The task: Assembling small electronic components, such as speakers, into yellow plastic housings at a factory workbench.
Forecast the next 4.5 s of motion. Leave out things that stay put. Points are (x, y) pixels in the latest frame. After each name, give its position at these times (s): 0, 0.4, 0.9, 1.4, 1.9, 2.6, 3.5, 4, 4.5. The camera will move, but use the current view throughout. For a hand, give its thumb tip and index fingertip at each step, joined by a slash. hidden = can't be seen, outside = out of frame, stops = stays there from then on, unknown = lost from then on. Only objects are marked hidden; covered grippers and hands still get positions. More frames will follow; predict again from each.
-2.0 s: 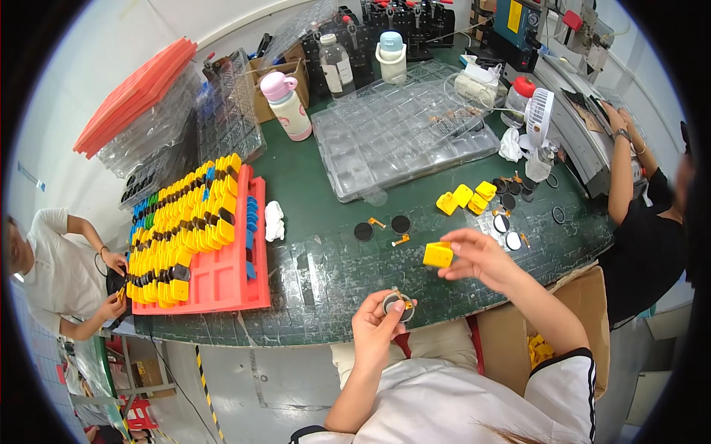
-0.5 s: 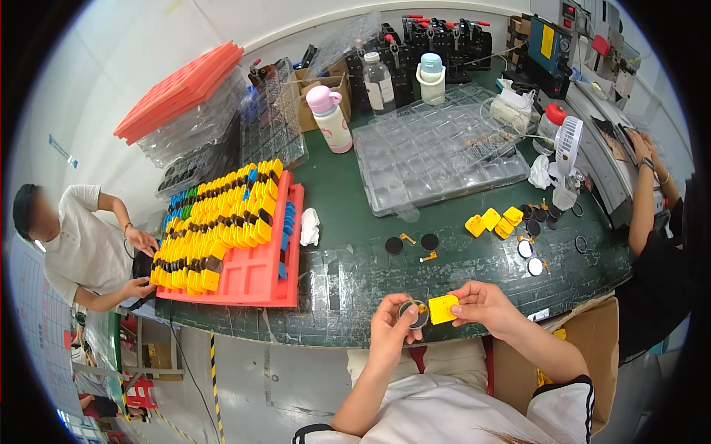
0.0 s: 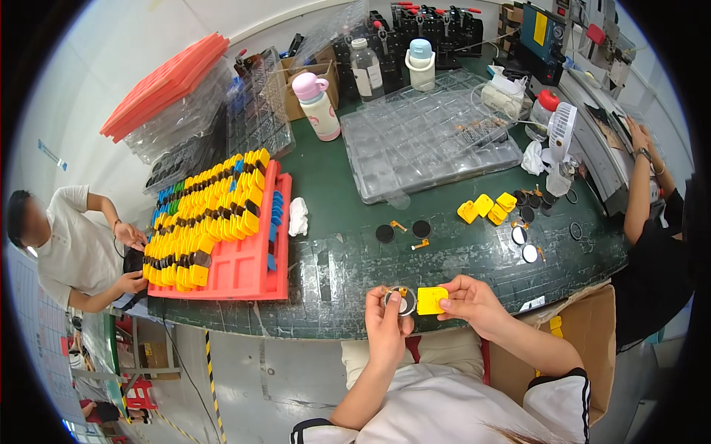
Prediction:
round black display with bezel: (401, 301) (401, 301) (401, 302) (445, 306) (500, 291) (493, 295) (488, 289) (307, 276) (263, 269)
yellow plastic clip: (432, 301) (430, 302) (429, 301) (470, 308) (521, 297) (517, 298) (509, 292) (326, 259) (276, 254)
yellow plastic clip: (468, 211) (468, 211) (468, 211) (468, 211) (465, 212) hidden (469, 283) hidden hidden
left hand: (394, 294)/(391, 291) (393, 294)/(390, 293) (396, 296)/(392, 293) (443, 295)/(437, 293) (463, 215)/(456, 208) unknown
right hand: (443, 301)/(441, 292) (440, 303)/(439, 294) (439, 304)/(438, 293) (456, 303)/(456, 295) (512, 285)/(512, 283) (504, 288)/(506, 286) (493, 283)/(496, 280) (468, 284)/(448, 279) (471, 313)/(458, 304)

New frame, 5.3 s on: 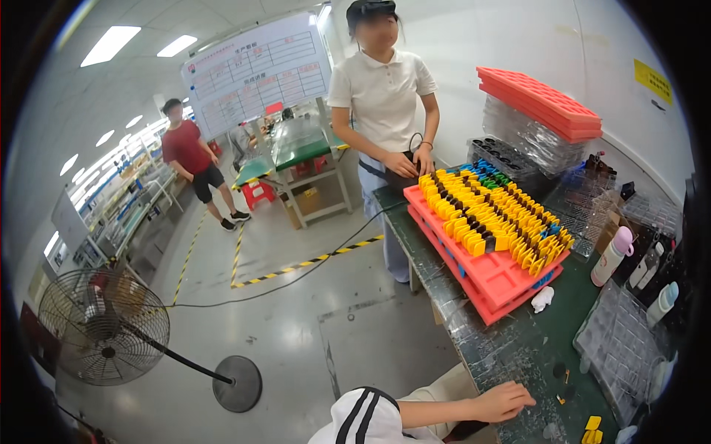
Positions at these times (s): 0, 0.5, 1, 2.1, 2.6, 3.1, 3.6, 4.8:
dark metal bezel ring: hidden hidden outside (552, 390) (557, 399) (558, 405) stops
black round display with flex cable: (570, 389) (570, 389) (570, 389) (570, 409) (547, 422) (534, 423) (535, 421) (543, 413)
left hand: (520, 406)/(532, 400) outside outside (536, 382)/(552, 378) (523, 417)/(557, 387) (537, 406)/(558, 398) stops

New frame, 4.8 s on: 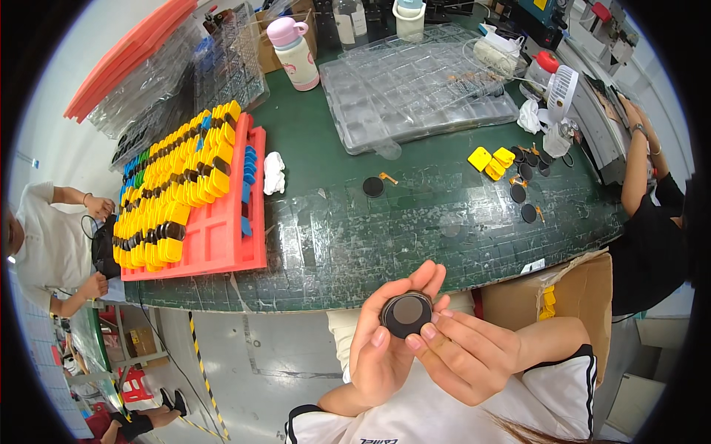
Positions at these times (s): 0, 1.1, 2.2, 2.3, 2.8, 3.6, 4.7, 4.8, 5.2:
dark metal bezel ring: (405, 312) hidden (523, 277) (523, 277) (495, 262) (398, 245) (368, 143) (372, 143) (373, 159)
black round display with flex cable: (408, 315) hidden (532, 274) (532, 274) (501, 261) (400, 245) (368, 143) (372, 143) (373, 158)
clear round protective film: (389, 149) (389, 149) (389, 149) (389, 149) (389, 149) (389, 149) (390, 143) (404, 136) (438, 156)
left hand: (385, 328)/(406, 273) (460, 255)/(446, 223) (528, 275)/(523, 234) (528, 275)/(523, 234) (491, 263)/(492, 229) (407, 248)/(401, 236) (362, 140)/(366, 139) (369, 138)/(370, 138) (380, 162)/(369, 154)
right hand: (432, 347)/(422, 335) (472, 281)/(476, 267) (532, 292)/(536, 280) (532, 291)/(536, 280) (506, 274)/(513, 265) (425, 192)/(427, 181) (404, 145)/(407, 140) (416, 134)/(419, 131) (450, 158)/(446, 152)

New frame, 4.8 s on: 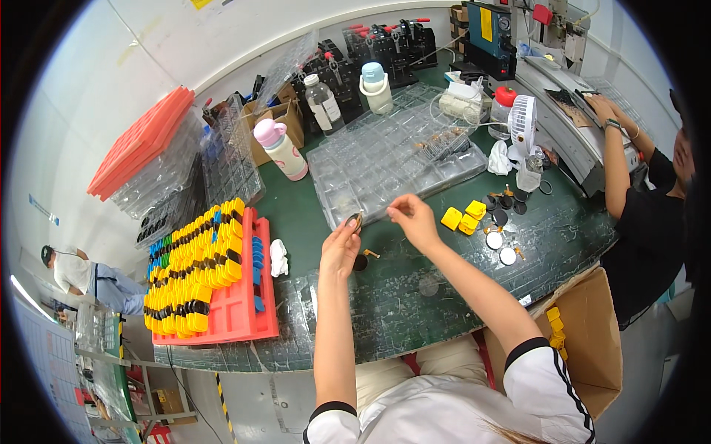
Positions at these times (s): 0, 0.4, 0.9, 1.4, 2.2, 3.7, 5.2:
dark metal bezel ring: (354, 224) (354, 239) (412, 300) (416, 313) (415, 317) (421, 320) (415, 304)
black round display with flex cable: (354, 224) (354, 239) (412, 300) (416, 313) (415, 317) (421, 320) (415, 305)
clear round protective film: (379, 214) (402, 231) (422, 292) (418, 315) (415, 316) (422, 317) hidden
left hand: (351, 221)/(353, 219) (360, 241)/(351, 235) (394, 281)/(414, 282) (406, 292)/(444, 272) (408, 293)/(448, 274) (413, 294)/(455, 277) (406, 301)/(405, 297)
right hand: (390, 209)/(393, 206) (415, 229)/(412, 223) (436, 289)/(430, 283) (435, 318)/(432, 306) (432, 318)/(432, 308) (442, 334)/(435, 319) (455, 215)/(457, 208)

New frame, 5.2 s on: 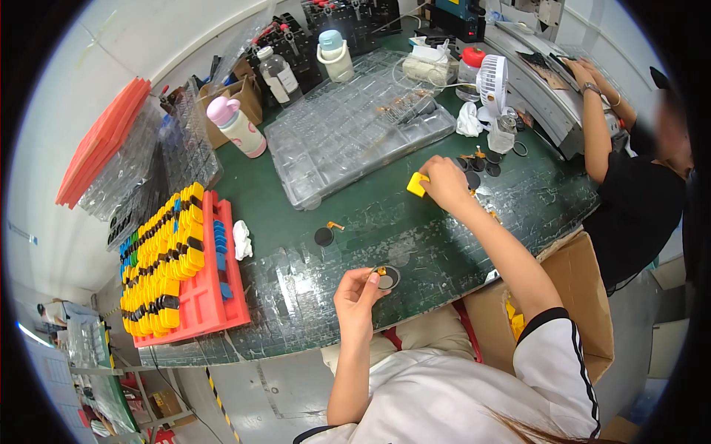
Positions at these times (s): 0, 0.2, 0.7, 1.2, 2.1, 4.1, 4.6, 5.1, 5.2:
dark metal bezel ring: (386, 277) (381, 276) (378, 280) (375, 282) (384, 280) (481, 248) (477, 251) stops
black round display with flex cable: (386, 279) (381, 277) (379, 281) (375, 283) (384, 281) (481, 249) (477, 252) stops
yellow plastic clip: (418, 184) (417, 202) (396, 235) (406, 262) (409, 267) (507, 252) stops
yellow plastic clip: (434, 189) (434, 189) (434, 189) (434, 189) (434, 189) (444, 226) (459, 240) stops
left hand: (374, 275)/(374, 271) (367, 273)/(367, 269) (366, 277)/(365, 272) (360, 280)/(359, 274) (370, 277)/(368, 273) (423, 214)/(434, 215) (436, 230)/(442, 224) stops
right hand: (423, 180)/(424, 173) (416, 196)/(419, 194) (406, 228)/(404, 218) (415, 253)/(413, 250) (420, 258)/(416, 253) (489, 243)/(489, 238) (485, 246)/(485, 239) (483, 247)/(483, 238) unknown

